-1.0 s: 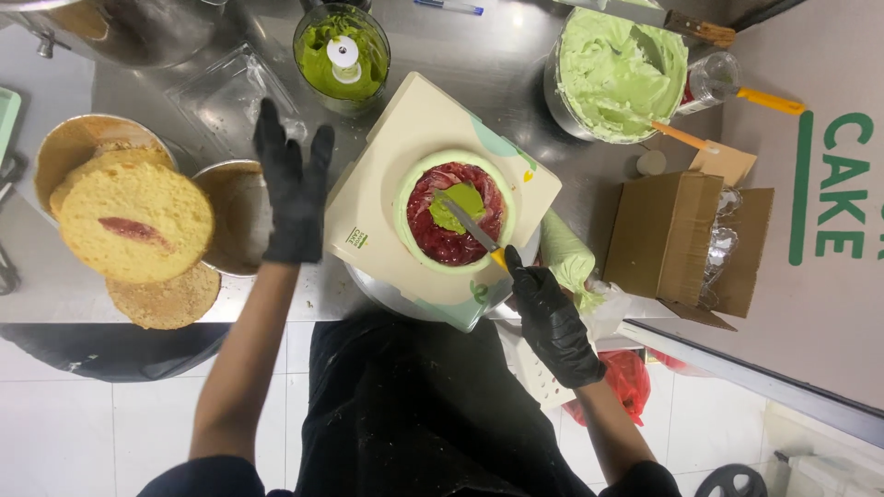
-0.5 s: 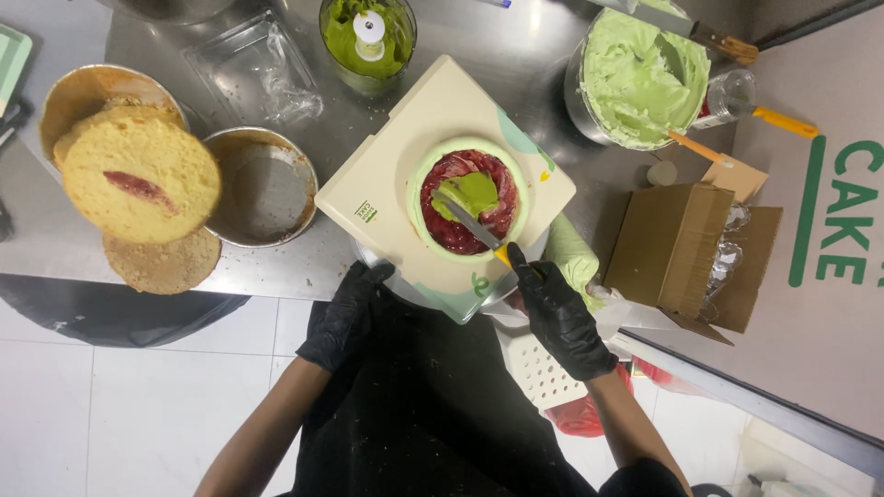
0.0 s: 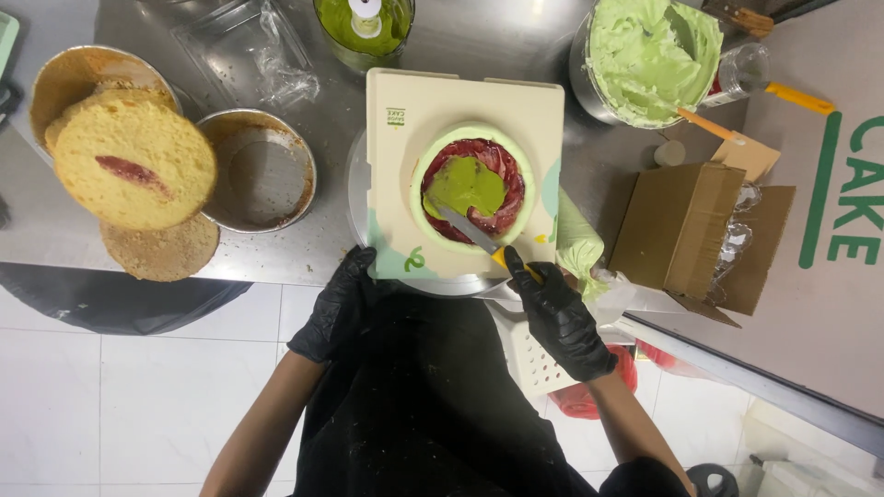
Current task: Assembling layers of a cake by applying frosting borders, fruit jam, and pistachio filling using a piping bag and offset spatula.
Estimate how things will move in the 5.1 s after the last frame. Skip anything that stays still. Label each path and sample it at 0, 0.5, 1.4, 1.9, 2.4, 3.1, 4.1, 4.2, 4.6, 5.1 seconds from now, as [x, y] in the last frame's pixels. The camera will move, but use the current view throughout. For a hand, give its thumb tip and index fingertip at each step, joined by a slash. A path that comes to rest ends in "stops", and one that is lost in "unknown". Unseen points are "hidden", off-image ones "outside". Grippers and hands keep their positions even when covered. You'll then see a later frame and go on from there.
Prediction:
offset spatula with yellow handle: [486, 244] [486, 257] [478, 250] [482, 262] [496, 264] [490, 239] [503, 242] [507, 225] [511, 235] [502, 240]
green-frosted filled cake on square board: [471, 188] [467, 198] [465, 204] [460, 200] [458, 204] [456, 191] [460, 183] [462, 180] [466, 185] [471, 185]
left hand: [366, 251]/[380, 237] [363, 260]/[378, 259] [344, 250]/[373, 243] [346, 256]/[379, 254] [309, 230]/[351, 218] [310, 242]/[362, 235] [294, 240]/[365, 234] [289, 236]/[359, 225] [303, 243]/[366, 241] [306, 236]/[370, 239]
right hand: [530, 293]/[511, 251] [534, 302]/[515, 270] [516, 298]/[501, 259] [533, 308]/[508, 273] [539, 303]/[519, 270] [535, 278]/[519, 254] [549, 279]/[526, 244] [554, 272]/[538, 249] [548, 281]/[537, 256] [546, 288]/[532, 262]

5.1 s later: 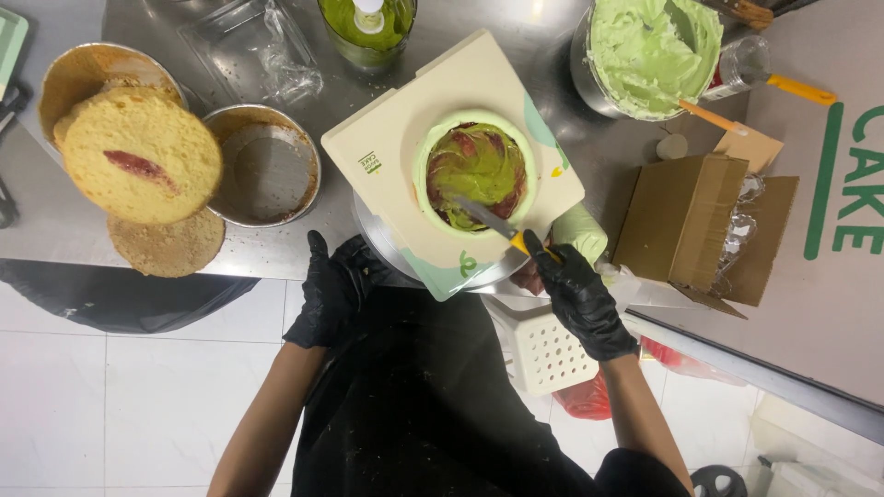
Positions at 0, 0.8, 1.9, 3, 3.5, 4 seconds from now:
offset spatula with yellow handle: [506, 231] [515, 224] [518, 240] [394, 240] [211, 215] [225, 198]
green-frosted filled cake on square board: [474, 175] [474, 184] [457, 197] stops
yellow sponge layer with jam smear: [142, 159] [142, 159] [142, 159] [91, 193] [87, 197] [86, 205]
left hand: [312, 231]/[375, 234] [323, 236]/[384, 239] [291, 236]/[327, 229] [120, 199]/[128, 171] [114, 212]/[140, 175] [121, 224]/[142, 184]
right hand: [550, 278]/[536, 252] [562, 268]/[549, 252] [563, 284]/[559, 266] [431, 279]/[424, 244] [291, 271]/[251, 234] [281, 226]/[263, 208]

